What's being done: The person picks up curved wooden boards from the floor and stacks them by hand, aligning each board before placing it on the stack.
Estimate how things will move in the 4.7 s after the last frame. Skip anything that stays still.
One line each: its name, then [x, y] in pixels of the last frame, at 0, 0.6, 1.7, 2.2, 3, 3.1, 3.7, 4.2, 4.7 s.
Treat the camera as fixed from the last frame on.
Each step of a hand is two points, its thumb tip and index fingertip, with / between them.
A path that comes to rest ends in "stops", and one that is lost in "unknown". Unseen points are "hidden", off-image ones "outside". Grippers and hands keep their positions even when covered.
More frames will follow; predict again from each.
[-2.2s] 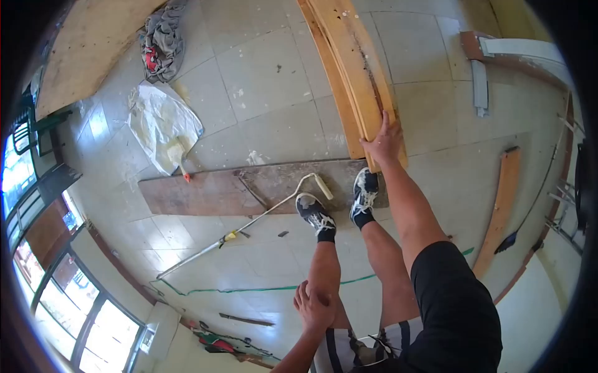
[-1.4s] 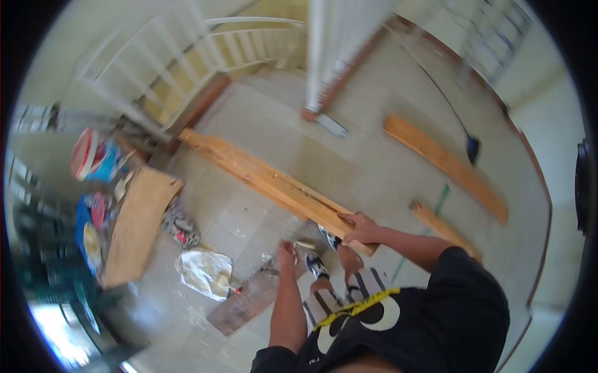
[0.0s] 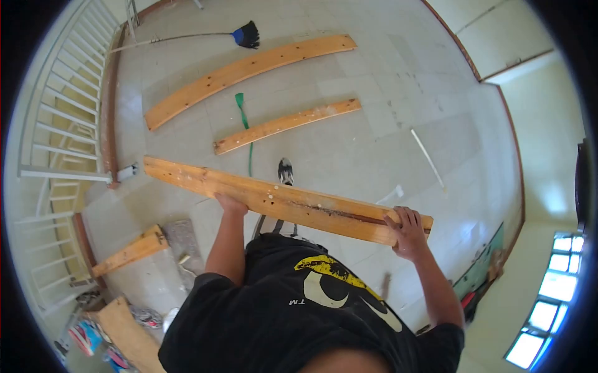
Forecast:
wooden board with dark streak: [285, 202] [307, 110] [286, 120] [292, 133] [286, 133] [285, 134] [282, 135] stops
left hand: [213, 189]/[228, 176] [265, 118]/[281, 113] [268, 130]/[277, 132] [279, 133]/[280, 139] [274, 134]/[276, 138] stops
right hand: [395, 243]/[383, 216] [359, 106]/[364, 94] [305, 108]/[298, 109] [319, 125]/[310, 122] [313, 124]/[304, 123] [312, 125]/[304, 123] [311, 127]/[303, 125] [309, 124]/[302, 123] [294, 119]/[288, 114]

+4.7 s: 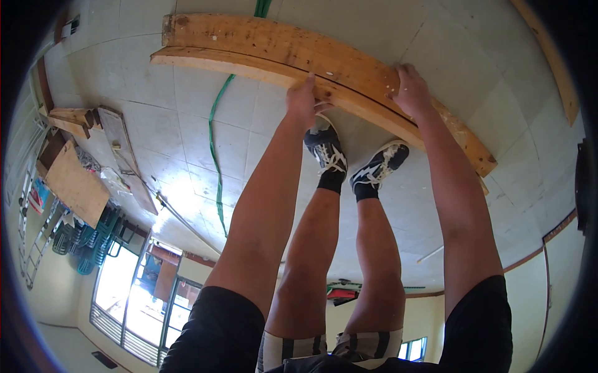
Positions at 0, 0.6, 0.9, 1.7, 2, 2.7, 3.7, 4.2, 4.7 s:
paint-spattered wooden board: [344, 64] [347, 64] [348, 66] [338, 79] [339, 81] [342, 86] [327, 86] [319, 87] [325, 83]
left hand: [311, 73]/[315, 81] [309, 71]/[312, 79] [309, 73]/[312, 81] [309, 66]/[310, 75] [315, 67]/[308, 80] [316, 69]/[307, 81] [300, 107]/[302, 100] [298, 89]/[293, 86] [294, 84]/[298, 85]
right hand: [392, 87]/[396, 62] [388, 83]/[394, 65] [387, 89]/[391, 65] [369, 126]/[377, 98] [374, 122]/[376, 95] [379, 126]/[385, 98] [351, 118]/[350, 85] [344, 107]/[343, 84] [362, 103]/[368, 91]

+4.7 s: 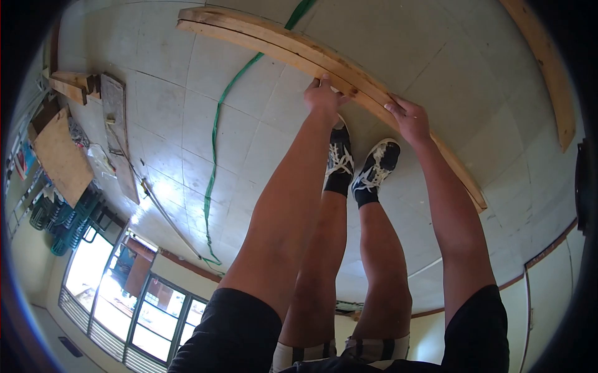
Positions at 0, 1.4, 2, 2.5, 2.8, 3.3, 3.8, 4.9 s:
wooden board with dark streak: [351, 91] [328, 68] [261, 44] [240, 32] [244, 34] [240, 37] [237, 38] [224, 43]
paint-spattered wooden board: [357, 77] [335, 57] [272, 34] [239, 17] [243, 18] [242, 21] [238, 22] [224, 29]
left hand: [326, 73]/[325, 77] [171, 115]/[169, 102] [217, 31]/[216, 14] [91, 56]/[84, 59] [83, 90]/[75, 108] [82, 86]/[81, 102] [93, 88]/[91, 100] [75, 109]/[83, 103]
right hand: [386, 104]/[391, 94] [357, 89]/[359, 67] [258, 61]/[257, 22] [237, 34]/[236, 8] [242, 36]/[240, 7] [242, 36]/[236, 9] [236, 37]/[235, 9] [221, 38]/[219, 16]

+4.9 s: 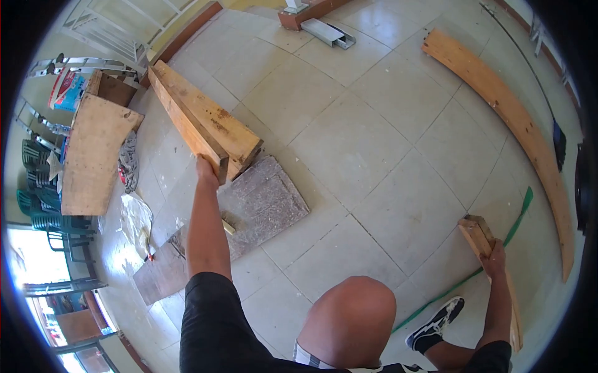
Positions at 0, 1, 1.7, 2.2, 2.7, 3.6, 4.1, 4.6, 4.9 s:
wooden board with dark streak: [490, 263] [490, 262] [489, 261] [490, 261] [492, 264] [496, 265] [494, 268] [504, 286] [508, 285]
paint-spattered wooden board: [496, 254] [496, 251] [495, 251] [496, 250] [497, 252] [502, 258] [500, 262] [510, 280] [514, 280]
wooden board with dark edge: [187, 123] [211, 216] [256, 217] [266, 215] [282, 218] [306, 234] [316, 247] [316, 247] [339, 247]
left hand: [197, 151]/[206, 156] [242, 271]/[263, 276] [299, 273]/[309, 278] [269, 243]/[275, 214] [303, 244]/[317, 220] [298, 245]/[312, 215] [308, 250]/[312, 240] [245, 227]/[254, 216] [257, 224]/[268, 216]
right hand: [483, 256]/[494, 240] [483, 255]/[494, 238] [482, 254]/[494, 238] [482, 254]/[495, 237] [484, 253]/[495, 237] [484, 249]/[496, 234] [483, 253]/[494, 238] [482, 255]/[493, 239] [486, 249]/[494, 228]

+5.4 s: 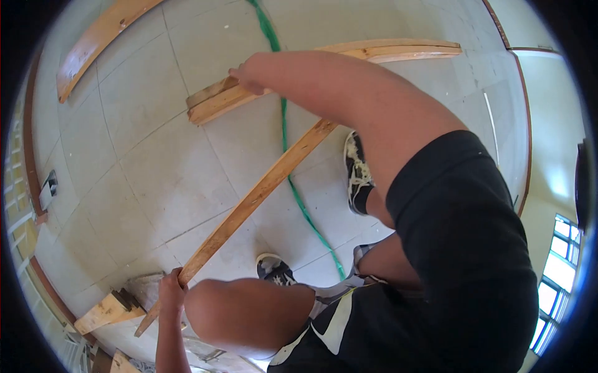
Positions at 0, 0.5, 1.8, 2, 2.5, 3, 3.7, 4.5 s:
wooden board with dark streak: [336, 58] [304, 81] [360, 63] [357, 64] [355, 65] [366, 60] [361, 57] [360, 58]
paint-spattered wooden board: [336, 48] [300, 71] [357, 54] [354, 54] [351, 56] [362, 51] [357, 48] [357, 48]
wooden board with dark edge: [234, 220] [220, 230] [384, 79] [389, 72] [390, 69] [369, 78] [323, 86] [322, 83]
left hand: [183, 282]/[180, 270] [228, 229]/[226, 222] [376, 87]/[376, 75] [385, 79]/[386, 67] [398, 75]/[399, 63] [397, 75]/[394, 71] [197, 143]/[189, 157] [228, 119]/[204, 118]
right hand: [260, 88]/[228, 71] [262, 91]/[232, 75] [293, 87]/[282, 77] [292, 85]/[282, 75] [306, 86]/[298, 74] [266, 97]/[246, 78] [269, 89]/[254, 68] [270, 95]/[254, 69]

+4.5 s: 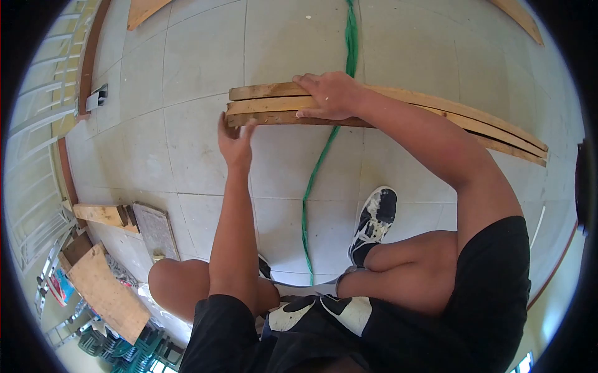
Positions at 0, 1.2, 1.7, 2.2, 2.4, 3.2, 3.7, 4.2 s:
wooden board with dark streak: [420, 113] [456, 121] [444, 119] [432, 114] [402, 110] [380, 109] [380, 108] [359, 103]
paint-spattered wooden board: [422, 100] [456, 110] [444, 108] [433, 102] [403, 97] [376, 94] [377, 94] [359, 90]
wooden board with dark edge: [364, 122] [423, 132] [432, 132] [423, 126] [393, 125] [376, 128] [379, 128] [369, 114]
long green strap: [308, 191] [308, 191] [308, 191] [308, 191] [308, 191] [308, 193] [341, 216] [335, 200]
left hand: [253, 121]/[233, 108] [290, 127]/[280, 85] [293, 122]/[284, 83] [291, 118]/[278, 82] [293, 117]/[278, 80] [312, 193]/[302, 198] [338, 225]/[336, 227] [212, 216]/[204, 202]
right hand: [298, 115]/[298, 77] [385, 133]/[379, 82] [482, 144]/[480, 115] [441, 101]/[463, 53] [389, 105]/[414, 65] [372, 125]/[375, 80] [374, 128]/[376, 83] [374, 125]/[367, 83]

